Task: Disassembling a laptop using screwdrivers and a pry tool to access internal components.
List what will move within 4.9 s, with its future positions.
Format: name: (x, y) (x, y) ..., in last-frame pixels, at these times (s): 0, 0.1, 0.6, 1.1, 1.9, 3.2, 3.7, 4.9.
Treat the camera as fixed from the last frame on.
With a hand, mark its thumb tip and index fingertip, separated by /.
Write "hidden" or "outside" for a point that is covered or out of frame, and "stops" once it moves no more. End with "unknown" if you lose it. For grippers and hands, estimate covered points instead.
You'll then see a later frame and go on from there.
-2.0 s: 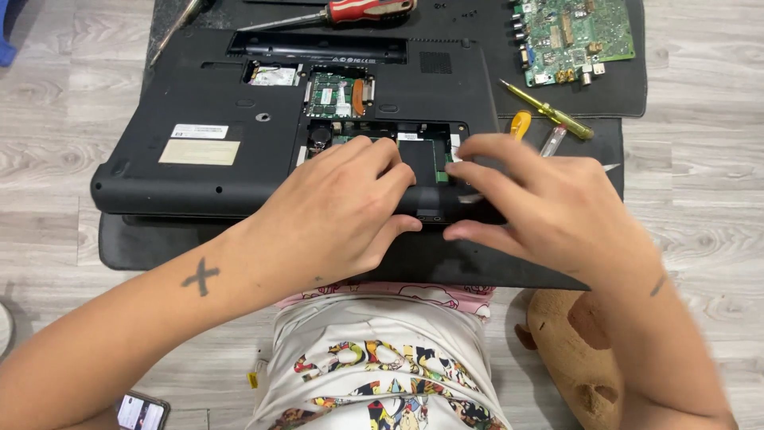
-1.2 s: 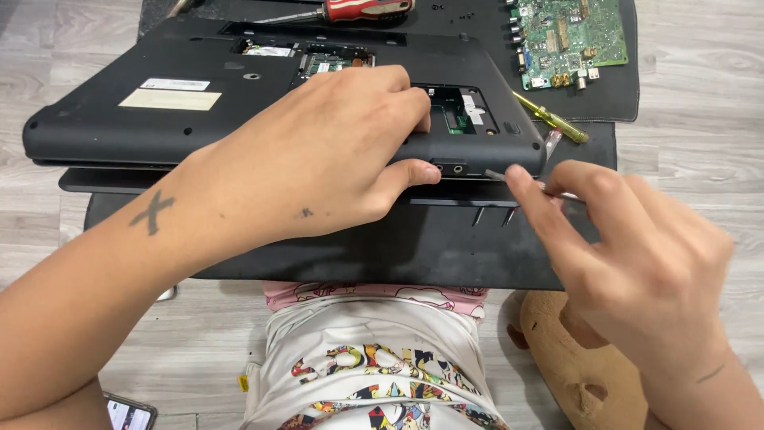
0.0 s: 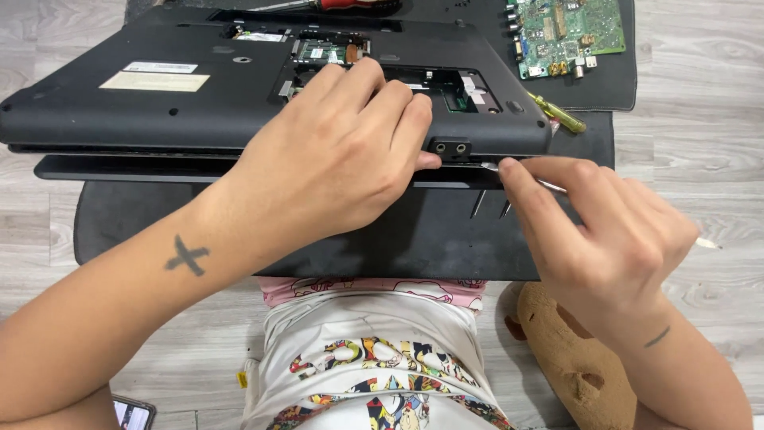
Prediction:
black laptop: (277, 93) (281, 93) (286, 87) (290, 77) (321, 71) (319, 98) (320, 70) (284, 64)
thin metal pry tool: (591, 201) (590, 198) (579, 195) (576, 190) (584, 212) (549, 259) (552, 239) (501, 300)
left hand: (437, 148)/(405, 109) (436, 146)/(406, 110) (433, 133)/(411, 93) (437, 130)/(420, 79) (430, 142)/(424, 82) (433, 208)/(401, 205) (444, 145)/(414, 134) (373, 163)/(386, 126)
right hand: (523, 161)/(515, 162) (522, 160)/(516, 158) (529, 151)/(520, 157) (533, 149)/(523, 154) (534, 157)/(520, 147) (503, 217)/(501, 219) (500, 193)/(521, 182) (451, 230)/(492, 220)

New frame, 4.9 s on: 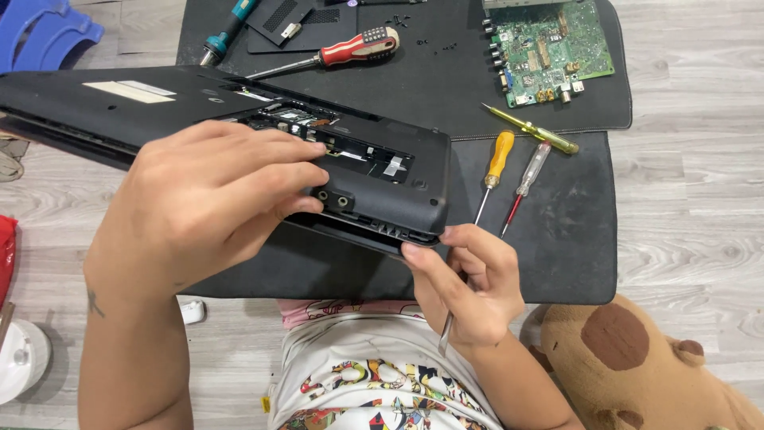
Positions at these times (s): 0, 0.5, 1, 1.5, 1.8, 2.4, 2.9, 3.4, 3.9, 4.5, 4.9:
black laptop: (245, 134) (241, 145) (254, 141) (281, 136) (290, 128) (301, 119) (307, 116) (314, 116) (315, 122) (320, 135) (322, 135)
thin metal pry tool: (454, 308) (460, 310) (457, 320) (481, 252) (494, 215) (482, 204) (476, 195) stops
left hand: (312, 200)/(311, 175) (421, 237)/(408, 181) (429, 220)/(416, 164) (405, 246)/(379, 189) (406, 242)/(376, 186) (414, 220)/(383, 168) (419, 218)/(387, 164) (418, 216)/(387, 161) (414, 223)/(384, 166) (417, 241)/(382, 187) (420, 243)/(384, 188)
right hand: (414, 247)/(441, 237) (434, 238)/(435, 239) (430, 239)/(437, 243) (454, 287)/(454, 229) (461, 202)/(459, 190) (447, 185)/(446, 176) (444, 176)/(445, 170) (449, 169)/(447, 160) stops

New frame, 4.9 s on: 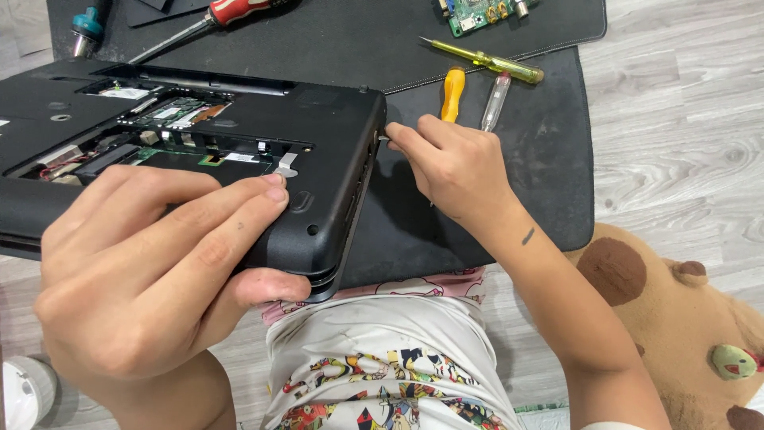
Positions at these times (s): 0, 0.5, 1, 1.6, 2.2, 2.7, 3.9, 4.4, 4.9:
black laptop: (141, 158) (141, 152) (134, 159) (129, 157) (127, 160) (143, 155) (159, 147) (157, 156) (127, 169)
thin metal pry tool: (437, 153) (433, 149) (429, 161) (426, 167) (421, 177) (427, 178) (448, 133) (448, 127) (457, 135)
left hand: (334, 270)/(278, 201) (335, 255)/(283, 193) (330, 266)/(277, 199) (331, 266)/(282, 196) (325, 262)/(278, 192) (316, 262)/(272, 188) (317, 249)/(276, 178) (323, 253)/(281, 180) (312, 259)/(274, 191)
right hand: (401, 136)/(396, 126) (397, 126)/(396, 116) (394, 135)/(392, 126) (391, 136)/(390, 130) (396, 153)/(389, 134) (398, 155)/(391, 137) (414, 120)/(419, 117) (416, 118)/(416, 113) (419, 126)/(412, 95)

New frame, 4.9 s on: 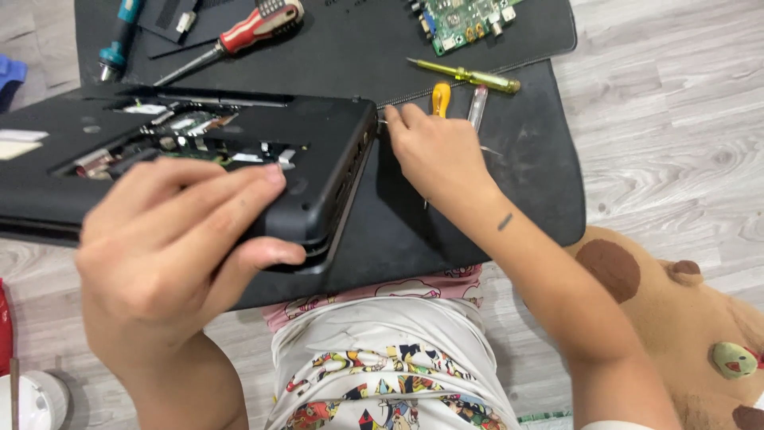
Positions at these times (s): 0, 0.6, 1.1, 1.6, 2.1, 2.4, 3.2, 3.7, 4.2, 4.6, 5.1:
black laptop: (153, 155) (153, 184) (156, 186) (202, 183) (221, 183) (235, 181) (186, 189) (98, 267) (82, 329) (131, 318) (140, 306)
thin metal pry tool: (439, 136) (375, 256) (384, 262) (392, 267) (383, 248) (398, 202) (393, 151) hidden hidden hidden hidden
left hand: (310, 236)/(275, 176) (318, 289)/(287, 231) (322, 301)/(292, 241) (318, 258)/(322, 255) (264, 150)/(253, 123) (115, 111)/(96, 105) outside outside outside outside (44, 386)/outside
right hand: (405, 129)/(398, 102) (350, 284)/(363, 178) (350, 285)/(365, 181) (364, 269)/(379, 182) (354, 258)/(384, 180) (369, 212)/(389, 161) (350, 162)/(375, 138) (389, 215)/(392, 187) (374, 239)/(419, 196) (395, 241)/(437, 221) (417, 227)/(447, 219)

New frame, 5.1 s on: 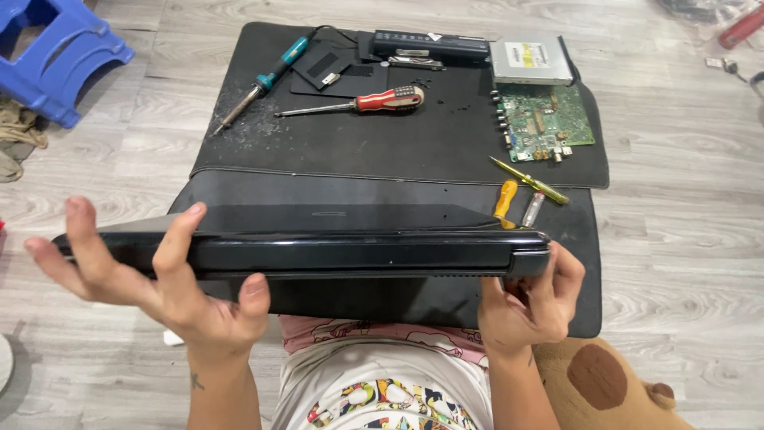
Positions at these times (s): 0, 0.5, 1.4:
left hand: (251, 275)/(206, 204) (295, 261)/(253, 202) (469, 286)/(464, 256)
right hand: (493, 254)/(543, 242) (489, 243)/(546, 228) outside/(701, 339)

